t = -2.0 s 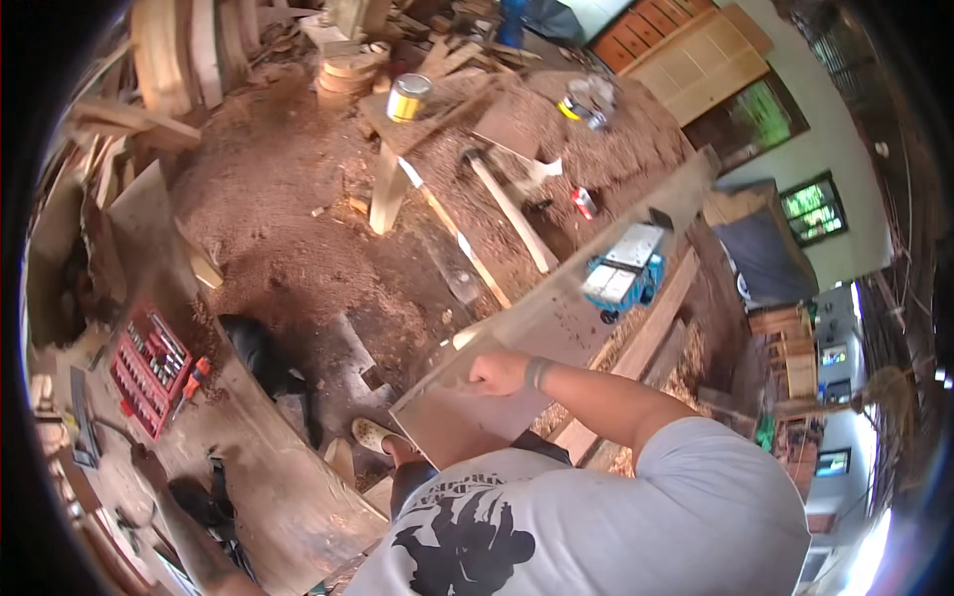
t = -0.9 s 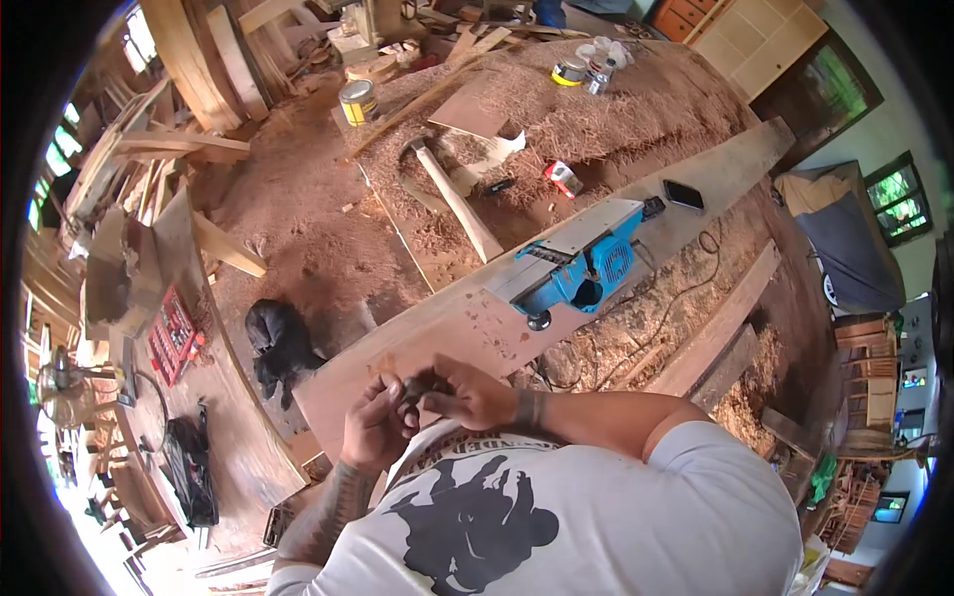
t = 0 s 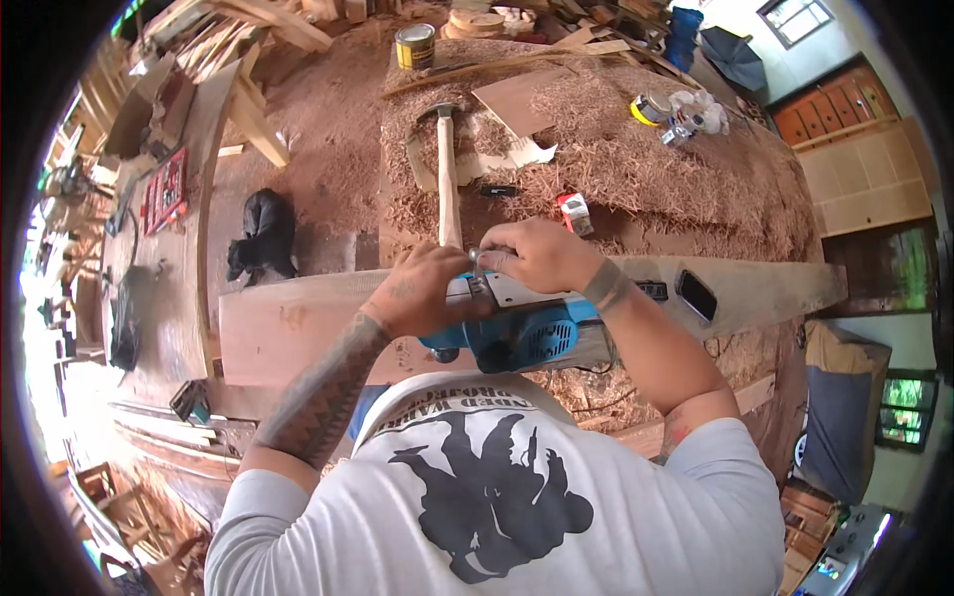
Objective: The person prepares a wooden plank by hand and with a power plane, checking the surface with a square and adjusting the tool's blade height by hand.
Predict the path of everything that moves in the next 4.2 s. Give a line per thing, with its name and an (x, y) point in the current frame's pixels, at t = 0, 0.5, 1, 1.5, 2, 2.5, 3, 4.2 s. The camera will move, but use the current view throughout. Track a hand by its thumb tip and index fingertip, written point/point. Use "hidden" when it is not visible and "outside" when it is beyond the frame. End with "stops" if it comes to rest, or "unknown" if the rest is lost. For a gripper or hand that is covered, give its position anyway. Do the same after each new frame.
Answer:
ratchet wrench with red and black handle: (495, 256) (489, 278) (521, 290) (518, 288) (531, 293) (527, 300) (490, 278) (487, 281)
left hand: (478, 304)/(471, 268) (466, 347)/(477, 299) (465, 341)/(478, 294) (465, 341)/(474, 293) (466, 340)/(476, 295) (482, 296)/(477, 281) (479, 298)/(482, 286) (479, 297)/(481, 287)
right hand: (483, 263)/(485, 251) (494, 284)/(473, 274) (491, 290)/(484, 278) (490, 290)/(484, 279) (480, 291)/(494, 276) (471, 289)/(502, 274) (486, 287)/(500, 272) (490, 284)/(488, 275)

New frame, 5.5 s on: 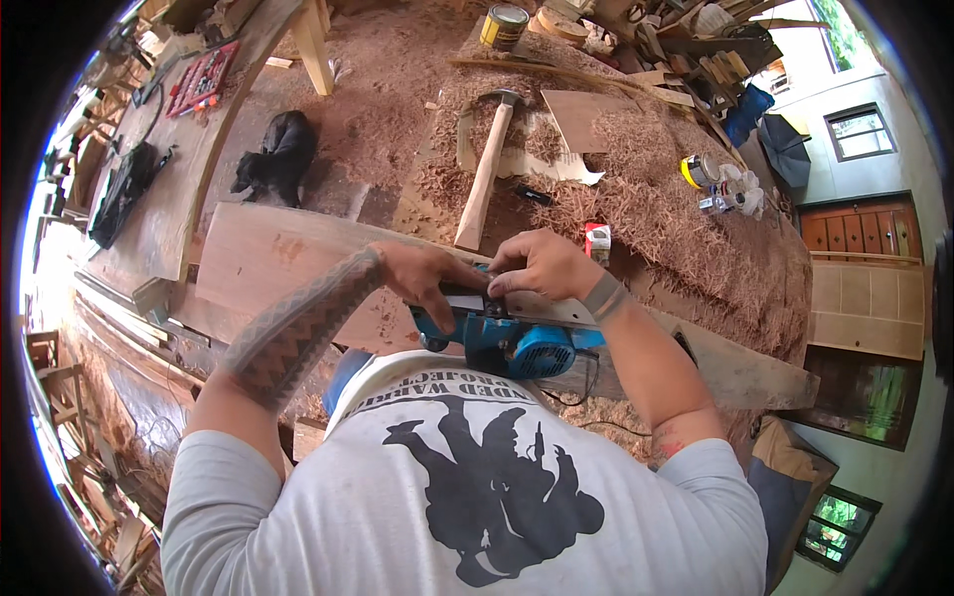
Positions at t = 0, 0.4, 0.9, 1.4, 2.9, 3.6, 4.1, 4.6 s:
ratchet wrench with red and black handle: (496, 286) (498, 283) (495, 284) (493, 289) (502, 280) (492, 288) (494, 271) (547, 310)
right hand: (494, 294)/(492, 273) (501, 292)/(498, 275) (496, 292)/(503, 275) (501, 295)/(497, 275) (511, 287)/(511, 275) (486, 293)/(502, 280) (511, 290)/(492, 271) (486, 291)/(517, 286)

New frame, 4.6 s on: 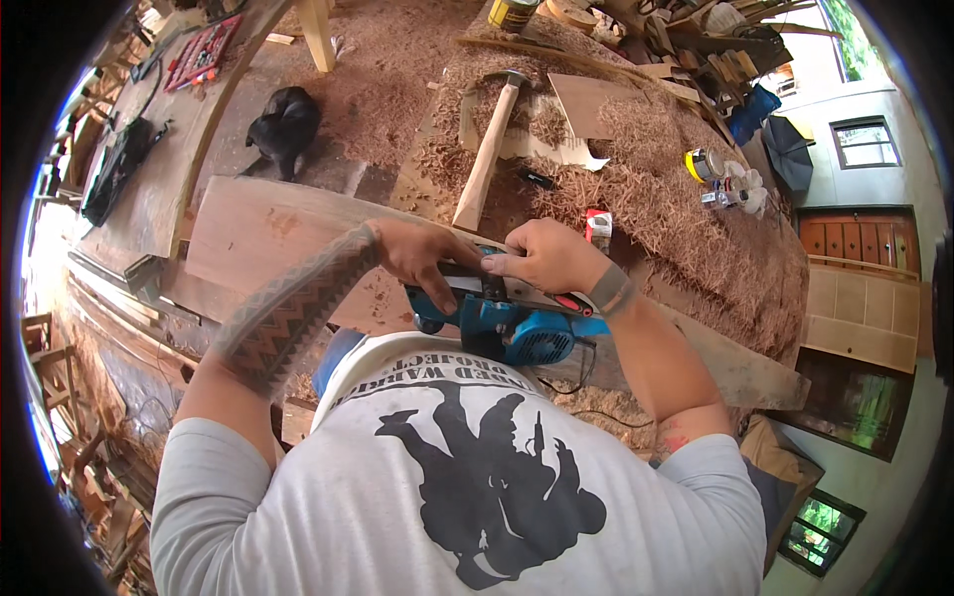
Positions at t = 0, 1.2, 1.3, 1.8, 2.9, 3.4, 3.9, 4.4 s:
ratchet wrench with red and black handle: (549, 295) (542, 307) (543, 305) (504, 241) (502, 254) (504, 247) (536, 257) (546, 263)
left hand: (446, 313)/(489, 281) (480, 455)/(469, 405) (487, 523)/(457, 466) (486, 381)/(475, 337) (483, 372)/(468, 343) stops
right hand: (487, 273)/(519, 269) (492, 280)/(519, 274) (491, 283)/(519, 277) (498, 244)/(503, 234) (506, 270)/(494, 248) (508, 265)/(487, 243) (492, 263)/(503, 247) (493, 251)/(508, 242)

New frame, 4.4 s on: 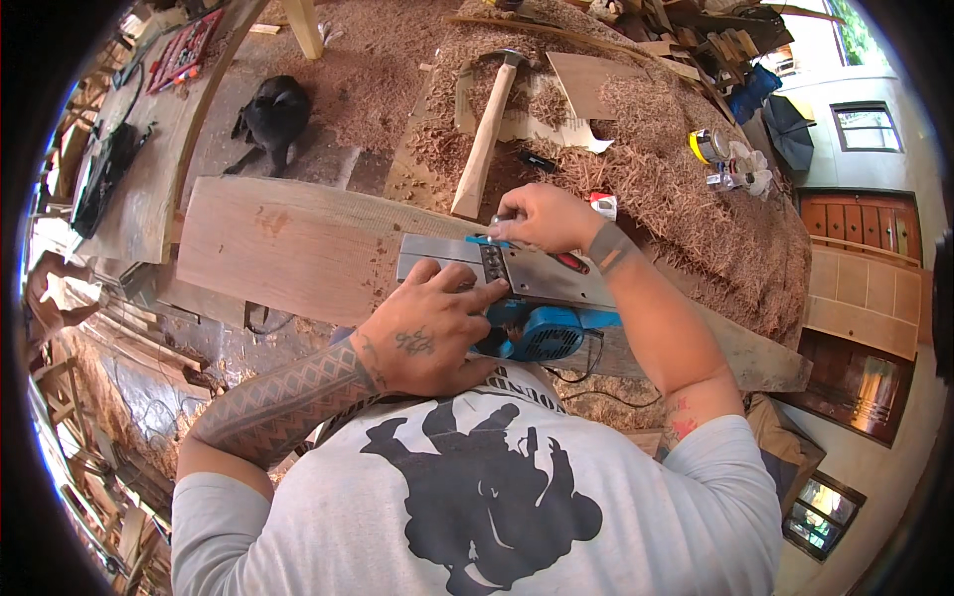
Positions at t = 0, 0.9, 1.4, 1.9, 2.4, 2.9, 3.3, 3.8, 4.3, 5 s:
ratchet wrench with red and black handle: (549, 252) (506, 266) (506, 254) (503, 253) (504, 236) (505, 255) (505, 254) (501, 256) (551, 281) (551, 285)
left hand: (487, 366)/(472, 337) (474, 369)/(464, 355) stops
right hand: (494, 241)/(509, 230) (513, 290)/(494, 268) (511, 273)/(492, 252) (499, 274)/(496, 254) (505, 257)/(501, 235) (511, 279)/(488, 254) (511, 277)/(488, 254) (506, 281)/(483, 254) (494, 274)/(496, 249) (490, 267)/(500, 249)

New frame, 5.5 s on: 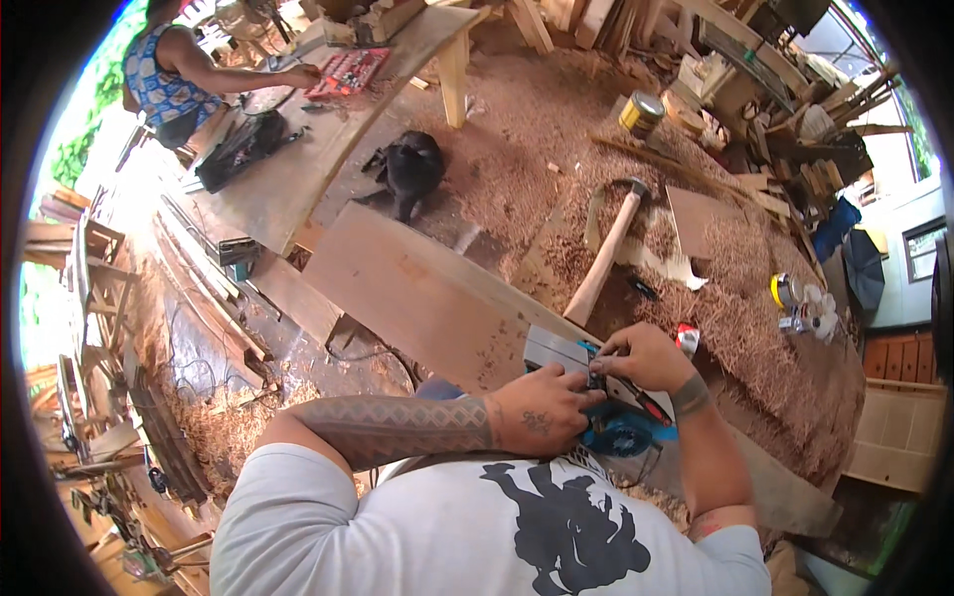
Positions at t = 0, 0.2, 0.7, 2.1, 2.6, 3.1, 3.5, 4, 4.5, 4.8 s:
ratchet wrench with red and black handle: (635, 392) (635, 386) (608, 348) (431, 299) (452, 298) hidden hidden hidden hidden hidden
blue electric power planer: (604, 402) (602, 399) (595, 414) (545, 359) stops
left hand: (568, 441)/(562, 426) (568, 440)/(563, 424) (565, 433)/(558, 418) (338, 320)/(346, 318) (339, 290)/(341, 285) (322, 129)/(327, 127) (305, 84)/(304, 82) (300, 72)/(292, 65) (296, 75)/(291, 69) (297, 81)/(293, 80)
right hand: (596, 371)/(605, 362) (599, 365)/(604, 358) (596, 321)/(587, 326) (459, 312)/(474, 287) (423, 270)/(441, 260) (441, 251)/(456, 258) (441, 249)/(450, 262) (451, 268)/(464, 266) (449, 283)/(467, 297) (441, 273)/(459, 280)

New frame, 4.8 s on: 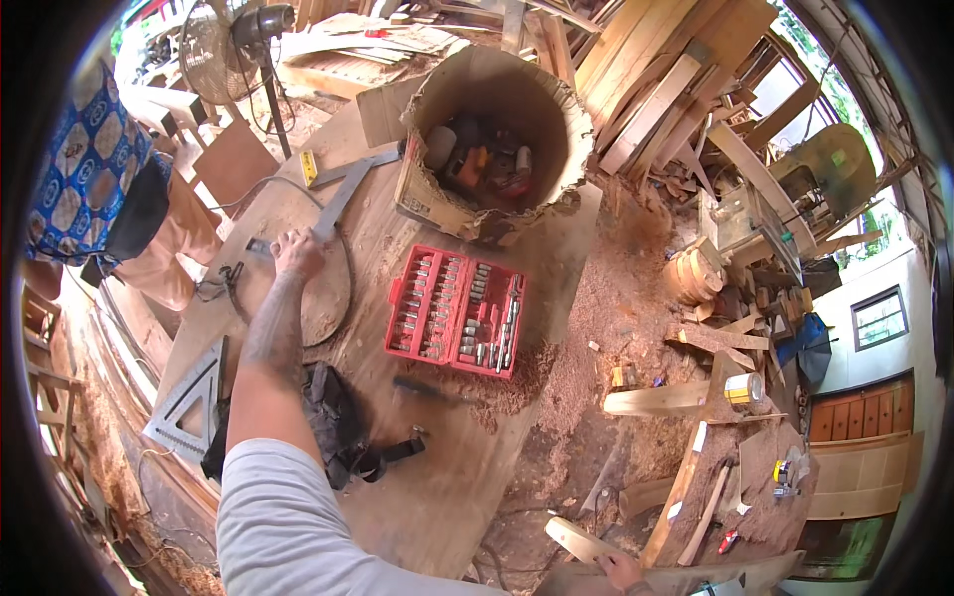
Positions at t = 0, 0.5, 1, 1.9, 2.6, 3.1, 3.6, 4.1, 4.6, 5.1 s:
steel try square with dark handle: (328, 218) (408, 320) outside outside hidden hidden hidden outside outside outside
left hand: (319, 244)/(306, 234) (389, 372)/(379, 374) (593, 590)/(586, 594) outside outside outside outside unknown
right hand: (598, 559)/(602, 554) (596, 546)/(599, 545) outside outside outside outside outside outside outside outside

